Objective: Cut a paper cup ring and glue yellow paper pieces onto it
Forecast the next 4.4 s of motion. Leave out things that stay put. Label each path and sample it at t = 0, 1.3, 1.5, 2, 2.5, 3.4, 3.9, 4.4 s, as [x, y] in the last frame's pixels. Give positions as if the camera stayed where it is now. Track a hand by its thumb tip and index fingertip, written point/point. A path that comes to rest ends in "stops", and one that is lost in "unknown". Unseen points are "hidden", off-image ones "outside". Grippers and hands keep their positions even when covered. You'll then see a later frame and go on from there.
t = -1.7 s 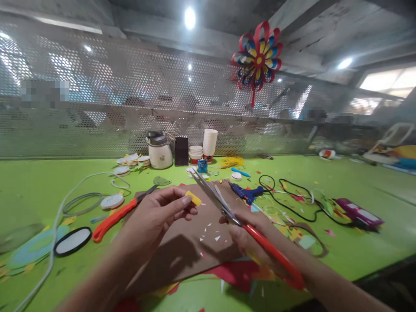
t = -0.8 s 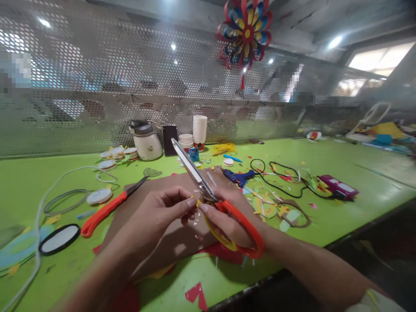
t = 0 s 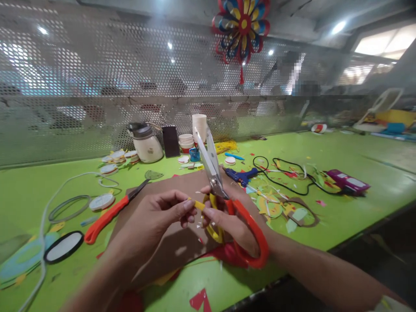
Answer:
large scissors with red and yellow handles: [223, 196] [233, 196] [232, 197] [229, 194] [231, 192] [212, 218] [214, 223] [215, 223]
small yellow paper piece: [198, 205] [202, 205] [202, 207] [203, 209] [204, 207] [174, 192] [170, 192] [171, 194]
left hand: [197, 204]/[194, 213] [202, 210]/[199, 215] [201, 209]/[202, 214] [203, 212]/[199, 219] [205, 209]/[199, 215] [173, 195]/[171, 200] [170, 198]/[164, 206] [172, 198]/[166, 206]
right hand: [203, 212]/[202, 195] [207, 216]/[209, 190] [206, 217]/[208, 192] [207, 213]/[206, 190] [208, 206]/[209, 187] [203, 234]/[200, 233] [205, 242]/[197, 236] [204, 241]/[198, 235]

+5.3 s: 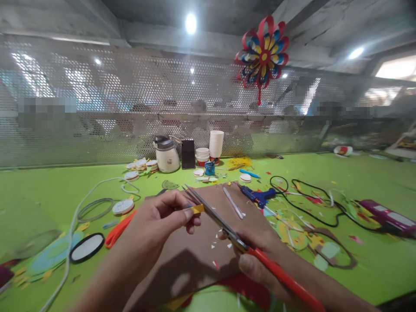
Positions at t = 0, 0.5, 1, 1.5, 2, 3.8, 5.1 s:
large scissors with red and yellow handles: [242, 244] [242, 245] [240, 240] [257, 209] [247, 210] [239, 246] [242, 244]
small yellow paper piece: [197, 209] [197, 210] [197, 209] [228, 226] [235, 234] [198, 202] [196, 203]
left hand: [199, 212]/[194, 219] [198, 213]/[193, 219] [197, 211]/[193, 217] [230, 230]/[223, 236] [242, 239]/[234, 248] [197, 207]/[195, 217] [198, 208]/[195, 217]
right hand: [234, 267]/[214, 244] [233, 278]/[217, 246] [230, 256]/[221, 248] [235, 230]/[232, 207] [234, 227]/[228, 207] [227, 271]/[218, 253] [230, 267]/[222, 251]

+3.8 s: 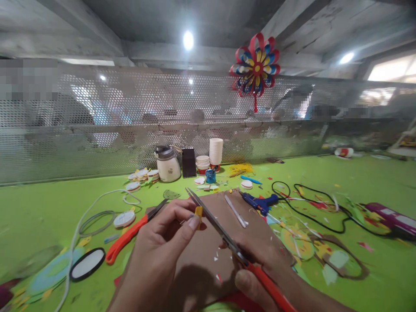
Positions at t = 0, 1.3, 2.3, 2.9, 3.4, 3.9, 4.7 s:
large scissors with red and yellow handles: [242, 257] [244, 255] hidden [248, 223] [245, 232] [258, 231] [240, 240]
small yellow paper piece: [198, 212] [197, 214] [197, 215] [205, 218] [236, 249] [231, 238] [195, 209]
left hand: [198, 218]/[196, 229] [199, 219]/[196, 229] [198, 220]/[195, 230] [209, 221]/[207, 232] [249, 257]/[240, 269] [241, 247]/[236, 245] [199, 209]/[196, 210]

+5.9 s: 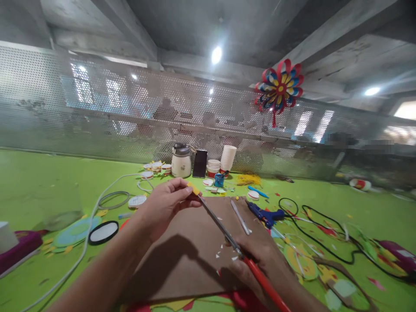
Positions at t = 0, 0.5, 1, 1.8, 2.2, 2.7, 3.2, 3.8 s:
large scissors with red and yellow handles: hidden [238, 251] [238, 251] [238, 252] [239, 253] [238, 254] [243, 252] [245, 257]
left hand: [198, 188]/[194, 192] [198, 189]/[193, 193] [196, 189]/[194, 193] [197, 190]/[193, 193] [198, 190]/[193, 194] [198, 190]/[193, 193] [197, 191]/[193, 195] [197, 197]/[193, 200]

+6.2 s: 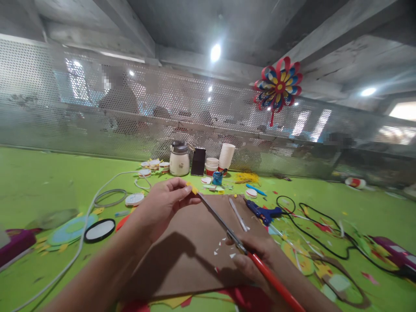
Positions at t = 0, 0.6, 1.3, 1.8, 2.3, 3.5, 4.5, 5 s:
small yellow paper piece: [192, 189] [193, 189] [193, 188] [190, 192] [190, 196] stops
left hand: [198, 188]/[192, 192] [198, 188]/[193, 192] [197, 189]/[192, 193] [194, 194]/[189, 195] [193, 198]/[189, 198] stops

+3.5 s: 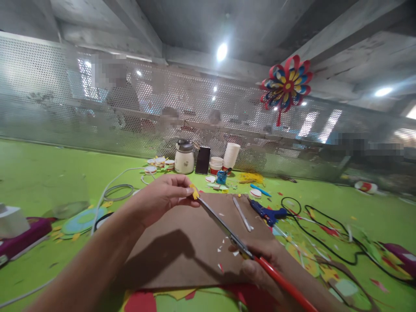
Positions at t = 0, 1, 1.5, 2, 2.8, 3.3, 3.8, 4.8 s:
right hand: [239, 265]/[229, 262] [239, 263]/[230, 262] [242, 264]/[230, 260] [235, 278]/[225, 262] [237, 256]/[227, 246] [236, 259]/[225, 245] [235, 262]/[226, 244] [236, 262]/[226, 243]

